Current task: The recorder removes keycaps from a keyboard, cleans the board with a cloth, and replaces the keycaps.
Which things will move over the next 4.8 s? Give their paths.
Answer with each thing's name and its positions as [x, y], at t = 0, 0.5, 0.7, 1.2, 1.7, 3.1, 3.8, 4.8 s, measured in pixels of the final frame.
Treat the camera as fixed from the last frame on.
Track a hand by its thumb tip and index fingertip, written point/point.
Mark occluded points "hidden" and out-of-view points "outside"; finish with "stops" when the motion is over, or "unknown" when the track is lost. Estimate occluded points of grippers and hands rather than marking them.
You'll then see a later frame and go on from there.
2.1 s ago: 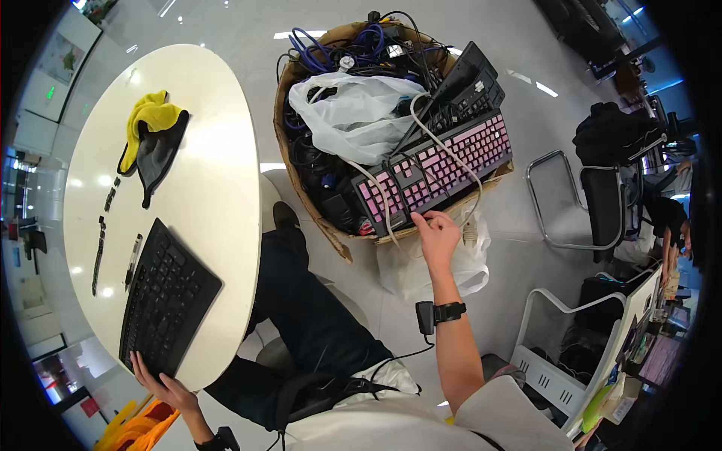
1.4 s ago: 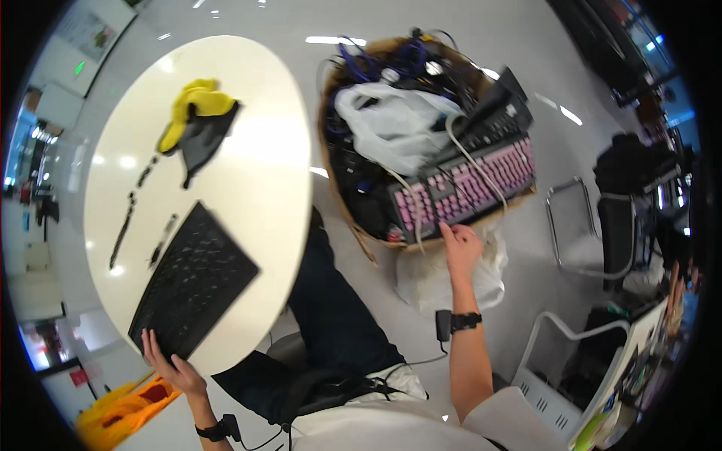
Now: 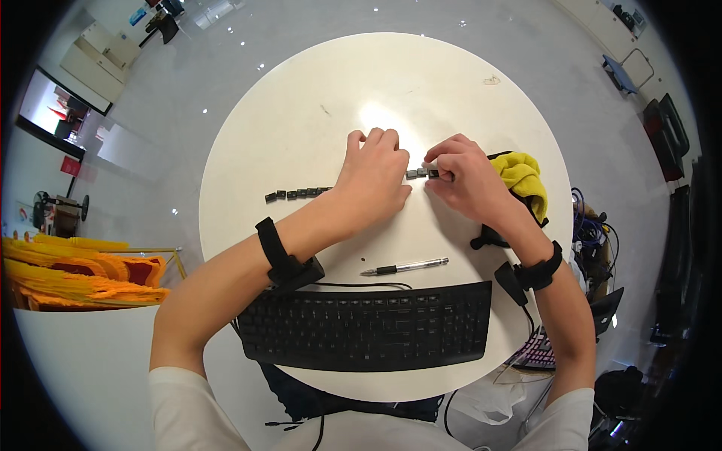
small metal prying tool: hidden hidden [469, 163] [433, 172] [416, 171] [273, 308] hidden hidden
black keycap: [423, 173] [431, 162] [443, 157] [422, 172] [410, 173] [435, 174] stops
left hand: [400, 189]/[395, 171] [409, 179]/[403, 175] [413, 175]/[409, 171] [392, 172]/[387, 150] [247, 255]/[242, 224] [267, 319]/[245, 297] [260, 323]/[254, 311] [254, 316]/[254, 308]
right hand: [432, 184]/[443, 180] [436, 166]/[447, 166] [447, 163]/[477, 168] [429, 175]/[446, 177] [417, 175]/[429, 174] [272, 306]/[269, 300] [273, 316]/[265, 312] [255, 311]/[266, 310]

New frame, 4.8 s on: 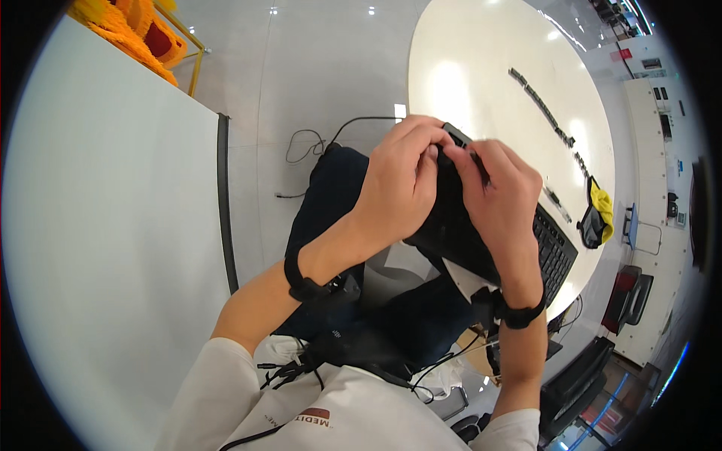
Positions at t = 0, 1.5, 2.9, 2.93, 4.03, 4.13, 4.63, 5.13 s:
black keyboard: [487, 225] [470, 228] [470, 228] [470, 228] [480, 228] [483, 227] [488, 226] [496, 228]
small metal prying tool: hidden [468, 167] [528, 145] [528, 145] [462, 162] [464, 161] [460, 160] [471, 172]
black keycap: hidden [448, 144] [482, 73] [482, 73] [497, 70] stops
left hand: [426, 150]/[445, 142] [433, 145]/[440, 141] [473, 72]/[474, 69] [473, 71]/[474, 68] [431, 158]/[439, 148] [434, 155]/[440, 148] [439, 156]/[446, 148] [441, 167]/[451, 157]
right hand: [453, 146]/[472, 155] [472, 152]/[454, 156] [544, 123]/[525, 144] [543, 123]/[524, 144] [465, 167]/[468, 160] [465, 168]/[469, 161] [458, 167]/[465, 157] [475, 178]/[477, 166]

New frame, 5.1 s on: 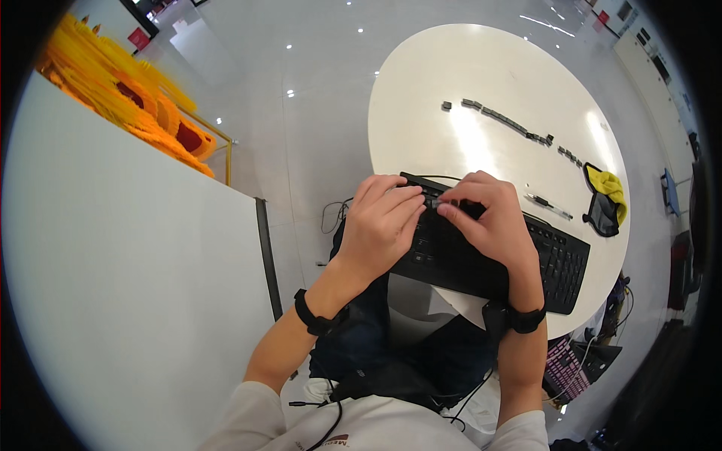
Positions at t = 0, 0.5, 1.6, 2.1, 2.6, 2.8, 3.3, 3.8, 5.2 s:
small metal prying tool: [440, 204] [448, 201] [437, 202] [446, 212] [446, 210] [444, 205] [449, 203] [453, 201] [453, 211]
left hand: [416, 207]/[420, 196] [412, 207]/[417, 195] [421, 220]/[430, 193] [422, 217]/[431, 191] [421, 215]/[430, 191] [421, 215]/[431, 191] [419, 217]/[431, 194] [420, 217]/[431, 189] [425, 225]/[441, 196]
right hand: [445, 208]/[445, 197] [454, 206]/[451, 198] [441, 208]/[439, 203] [448, 219]/[450, 210] [447, 219]/[451, 212] [452, 214]/[452, 204] [445, 206]/[444, 194] [456, 206]/[457, 198] [455, 217]/[457, 207]

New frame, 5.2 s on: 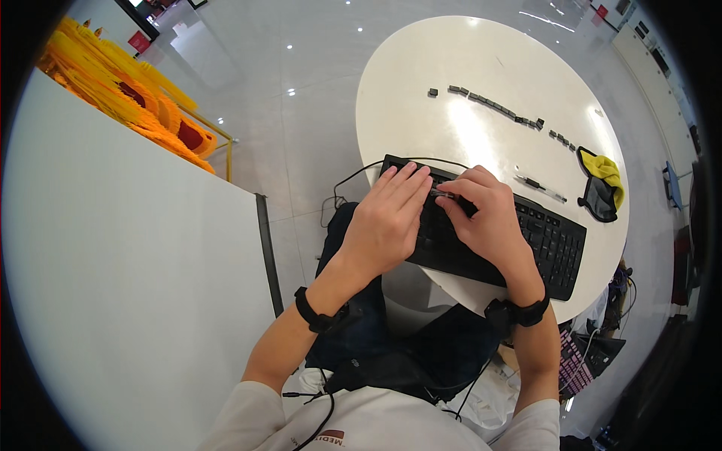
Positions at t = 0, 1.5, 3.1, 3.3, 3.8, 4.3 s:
small metal prying tool: [441, 193] [457, 191] [477, 194] [473, 197] [467, 198] [483, 196]
left hand: [414, 208]/[428, 178] [427, 219]/[440, 183] [441, 239]/[459, 192] [448, 240]/[461, 190] [442, 231]/[461, 190] [447, 235]/[461, 190]
right hand: [444, 199]/[445, 189] [461, 195]/[460, 187] [479, 201]/[478, 193] [477, 201]/[477, 194] [475, 204]/[471, 197] [487, 203]/[486, 193]

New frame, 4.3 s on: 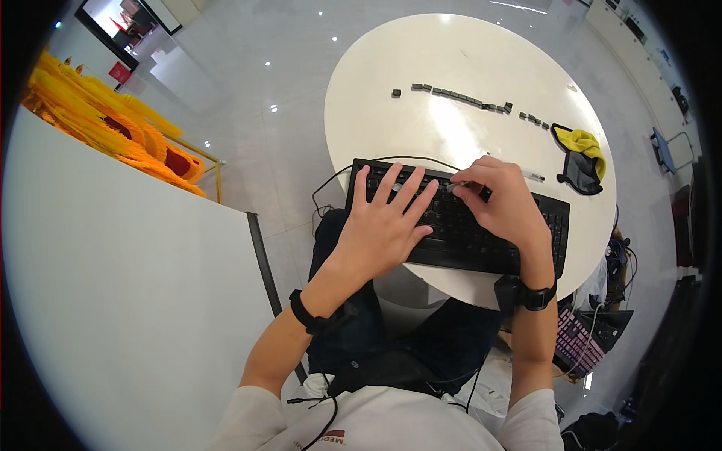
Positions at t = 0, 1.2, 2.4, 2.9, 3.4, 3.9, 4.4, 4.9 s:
small metal prying tool: [456, 186] [457, 192] hidden [475, 194] [480, 198] [482, 196] [491, 198] [492, 197]
left hand: [426, 229]/[434, 183] [440, 244]/[444, 186] [452, 246]/[453, 189] [454, 243]/[459, 187] [457, 239]/[458, 180] [463, 243]/[467, 188] [464, 244]/[471, 190] unknown
right hand: [460, 193]/[458, 183] [462, 194]/[459, 187] [471, 203]/[462, 192] [477, 199]/[474, 191] [485, 204]/[484, 195] [482, 204]/[480, 195] [495, 204]/[495, 194] [484, 208]/[482, 198]

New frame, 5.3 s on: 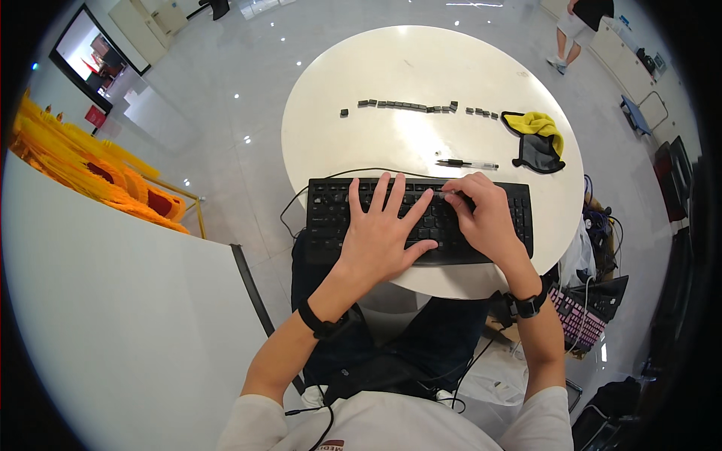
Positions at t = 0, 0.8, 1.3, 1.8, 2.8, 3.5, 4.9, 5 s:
small metal prying tool: [448, 193] [459, 192] [465, 191] [464, 197] [486, 198] [483, 197] [479, 201] [488, 200]
left hand: [432, 243]/[431, 192] [440, 241]/[440, 191] [443, 240]/[446, 189] [442, 240]/[452, 195] [460, 243]/[463, 190] [464, 245]/[461, 195] [459, 246]/[454, 195] [459, 245]/[454, 195]
right hand: [453, 198]/[449, 188] [454, 204]/[447, 196] [467, 196]/[464, 188] [468, 200]/[467, 192] [489, 202]/[487, 194] [483, 200]/[482, 194] [483, 205]/[483, 200] [489, 204]/[491, 199]

